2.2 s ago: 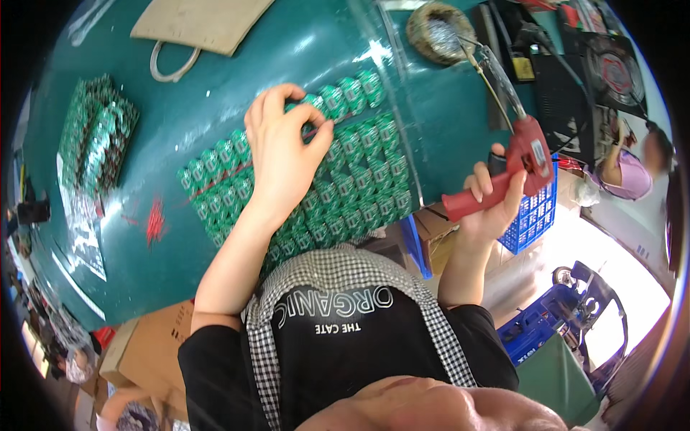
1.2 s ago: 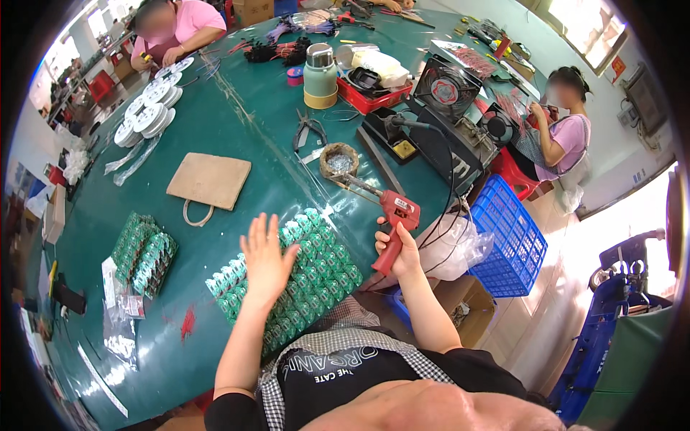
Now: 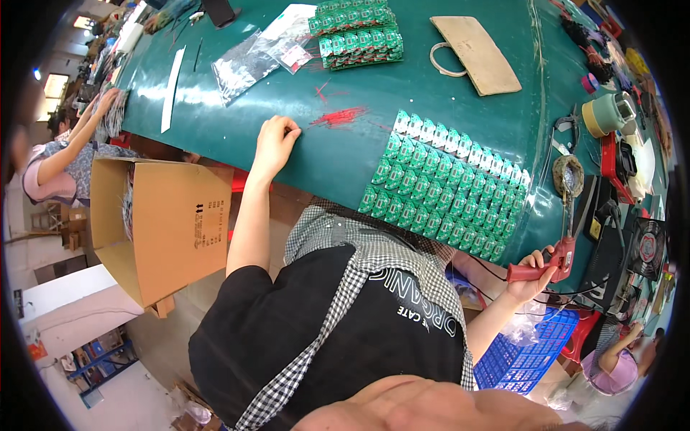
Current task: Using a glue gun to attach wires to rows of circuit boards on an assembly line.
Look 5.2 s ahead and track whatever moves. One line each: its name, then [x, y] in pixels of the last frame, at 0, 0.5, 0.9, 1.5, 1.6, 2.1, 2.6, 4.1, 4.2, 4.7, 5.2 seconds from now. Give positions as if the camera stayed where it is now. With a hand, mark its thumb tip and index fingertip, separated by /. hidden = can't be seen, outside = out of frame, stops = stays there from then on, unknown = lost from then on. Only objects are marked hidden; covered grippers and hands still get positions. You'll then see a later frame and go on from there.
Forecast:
red soldering gun: [562, 256] [432, 178] [439, 146] [456, 142] [470, 156] [508, 192] [511, 190] [491, 205] [491, 205] [486, 207] [494, 210]
short red wire: hidden hidden [370, 173] [391, 172] [403, 177] hidden hidden hidden [384, 91] stops
left hand: [296, 130]/[293, 129] [215, 270]/[215, 258] [355, 183]/[365, 173] [374, 184]/[382, 175] [394, 184]/[397, 176] [358, 129]/[353, 124] [384, 170]/[385, 160] unknown
right hand: [555, 269]/[556, 246] [430, 199]/[422, 175] [389, 181]/[418, 135] [403, 169]/[435, 130] [416, 176]/[451, 142] [457, 204]/[487, 168] [477, 212]/[493, 169] [462, 223]/[469, 179] [461, 220]/[468, 177] [458, 221]/[469, 181] [464, 227]/[473, 183]

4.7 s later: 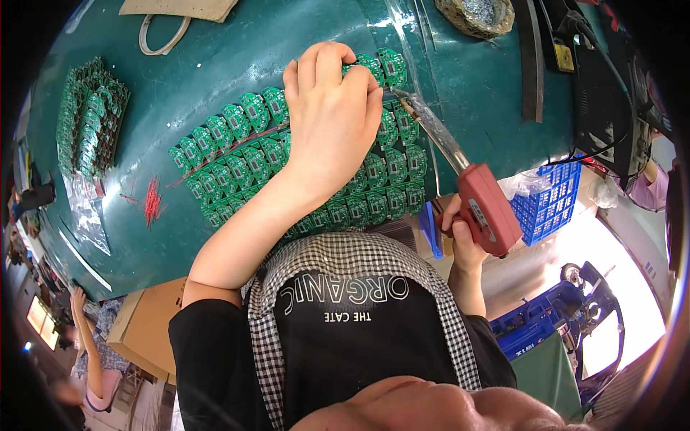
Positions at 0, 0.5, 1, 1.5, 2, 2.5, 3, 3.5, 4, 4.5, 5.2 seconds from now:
red soldering gun: [485, 207] [494, 210] [490, 208] [485, 206] [495, 208] [505, 210] [486, 204] [485, 203] [498, 207] [541, 123] [534, 135]
green circuit board strip with red wires: [362, 70] [362, 70] [362, 70] [362, 70] [362, 70] [362, 70] [362, 70] [362, 70] [362, 70] [362, 70] [334, 69]
left hand: [372, 92]/[367, 88] [373, 93]/[369, 88] [372, 90]/[370, 84] [371, 90]/[367, 87] [373, 89]/[368, 85] [372, 91]/[367, 85] [375, 91]/[365, 85] [375, 91]/[367, 85] [375, 89]/[368, 83] [373, 94]/[363, 87] [329, 80]/[342, 33]
right hand: [458, 221]/[468, 181] [463, 227]/[472, 183] [459, 224]/[466, 182] [458, 222]/[465, 179] [463, 225]/[473, 178] [477, 228]/[491, 178] [451, 223]/[461, 189] [447, 221]/[469, 177] [462, 223]/[473, 180] [545, 138]/[529, 102] [535, 159]/[518, 121]

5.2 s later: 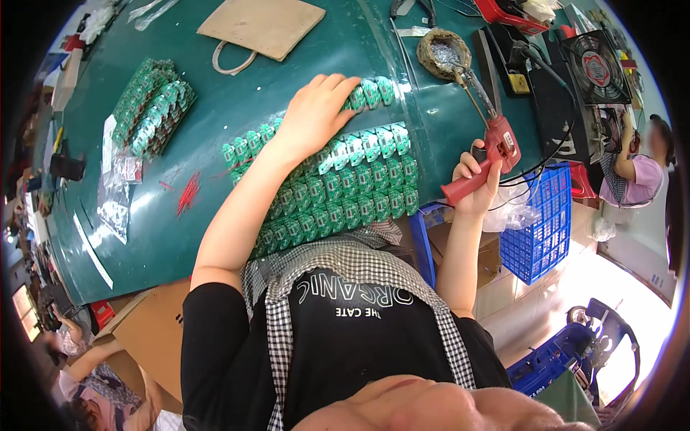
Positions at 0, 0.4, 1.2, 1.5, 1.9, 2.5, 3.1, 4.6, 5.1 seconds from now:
green circuit board strip with red wires: [354, 99] [292, 99] [268, 113] [269, 113] [121, 73] [144, 73] hidden hidden hidden
green circuit board strip with red wires: [257, 140] [257, 140] [271, 125] [273, 126] [126, 77] [149, 77] hidden hidden hidden
short red wire: hidden hidden hidden hidden hidden hidden hidden [169, 217] [211, 223]
left hand: [348, 113]/[358, 80] [282, 115]/[292, 77] [267, 135]/[269, 94] [263, 128]/[268, 93] [126, 87]/[114, 61] [139, 84]/[133, 65] [157, 196]/[154, 190] [162, 224]/[161, 216] [194, 220]/[194, 219]
right hand: [503, 163]/[486, 139] [503, 161]/[490, 134] [506, 154]/[491, 128] [507, 159]/[495, 131] [506, 154]/[495, 126] [507, 157]/[496, 129] [509, 159]/[499, 129] [511, 161]/[502, 127] [516, 169]/[505, 133]

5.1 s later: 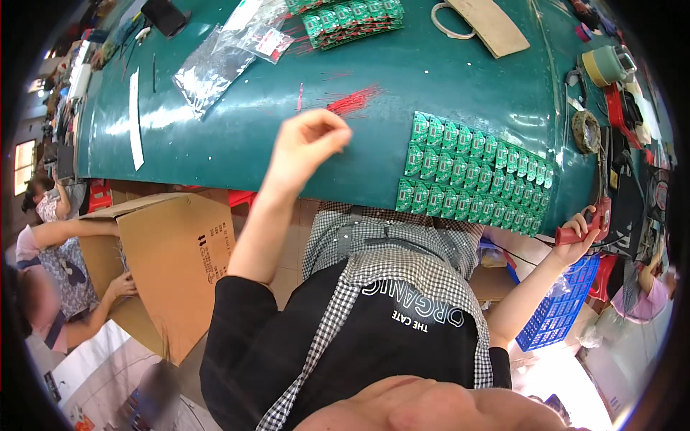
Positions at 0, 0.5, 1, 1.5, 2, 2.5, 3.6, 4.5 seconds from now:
red soldering gun: [598, 220] [538, 206] [531, 203] [529, 214] [509, 224] [502, 239] [529, 179] [537, 129]
short red wire: [361, 148] [469, 200] [462, 207] [419, 147] [396, 122] [393, 140] [411, 167] [432, 148]
left hand: [344, 133]/[343, 131] [455, 204]/[454, 201] [450, 212]/[452, 204] [413, 148]/[408, 143] [401, 124]/[397, 120] [398, 140]/[393, 139] [404, 170]/[403, 165] [426, 150]/[423, 144]
right hand: [598, 235]/[598, 206] [479, 216]/[521, 188] [475, 207]/[508, 188] [485, 220]/[505, 188] [478, 245]/[485, 210] [473, 258]/[476, 227] [530, 195]/[516, 162] [540, 140]/[522, 114]

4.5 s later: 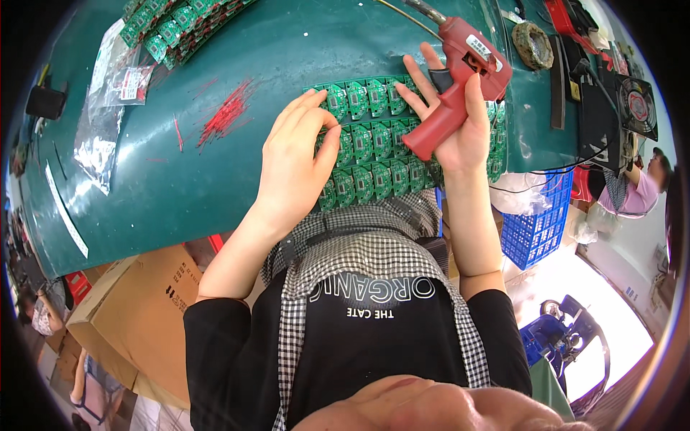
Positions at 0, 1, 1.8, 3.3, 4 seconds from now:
red soldering gun: [472, 62] [447, 206] [448, 208] [450, 213] [462, 206]
short red wire: [341, 126] [299, 131] [301, 131] stops
left hand: [334, 131]/[328, 125] [303, 131]/[300, 131] [301, 132]/[300, 131] [305, 132]/[301, 134] [308, 129]/[303, 129]
right hand: [479, 76]/[447, 48] [412, 240]/[422, 187] [411, 239]/[424, 187] [412, 233]/[415, 206] [433, 232]/[437, 187]

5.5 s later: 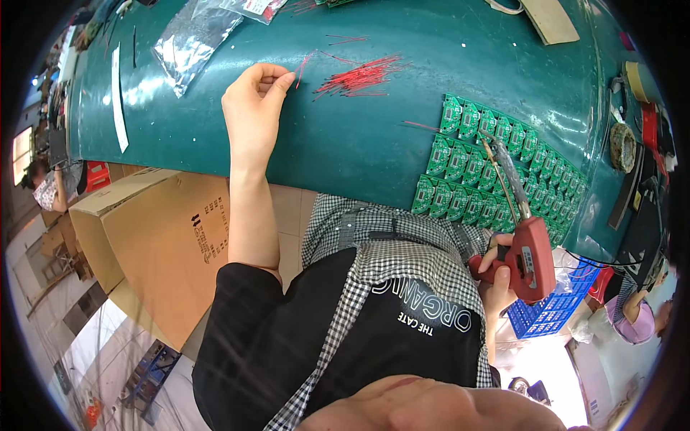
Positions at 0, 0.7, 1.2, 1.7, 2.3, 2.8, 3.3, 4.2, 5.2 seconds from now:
red soldering gun: [530, 259] [534, 248] [527, 257] [523, 258] [516, 258] [518, 261] [520, 260] [520, 263] [531, 262]
short red wire: [304, 61] [410, 135] [441, 129] [441, 134] [443, 135] [441, 134] [442, 134] [443, 134] [449, 134]
left hand: [289, 76]/[287, 74] [408, 136]/[405, 137] [435, 121]/[432, 118] [431, 127]/[426, 123] [433, 128]/[427, 121] [430, 127]/[424, 121] [432, 127]/[426, 124] [434, 127]/[428, 126] [296, 88]/[288, 92]
right hand: [502, 269]/[516, 235] [508, 262]/[524, 223] [498, 269]/[512, 230] [492, 273]/[501, 234] [479, 271]/[503, 234] [482, 272]/[506, 234] [485, 274]/[503, 235] [486, 274]/[509, 236] [503, 272]/[515, 238]

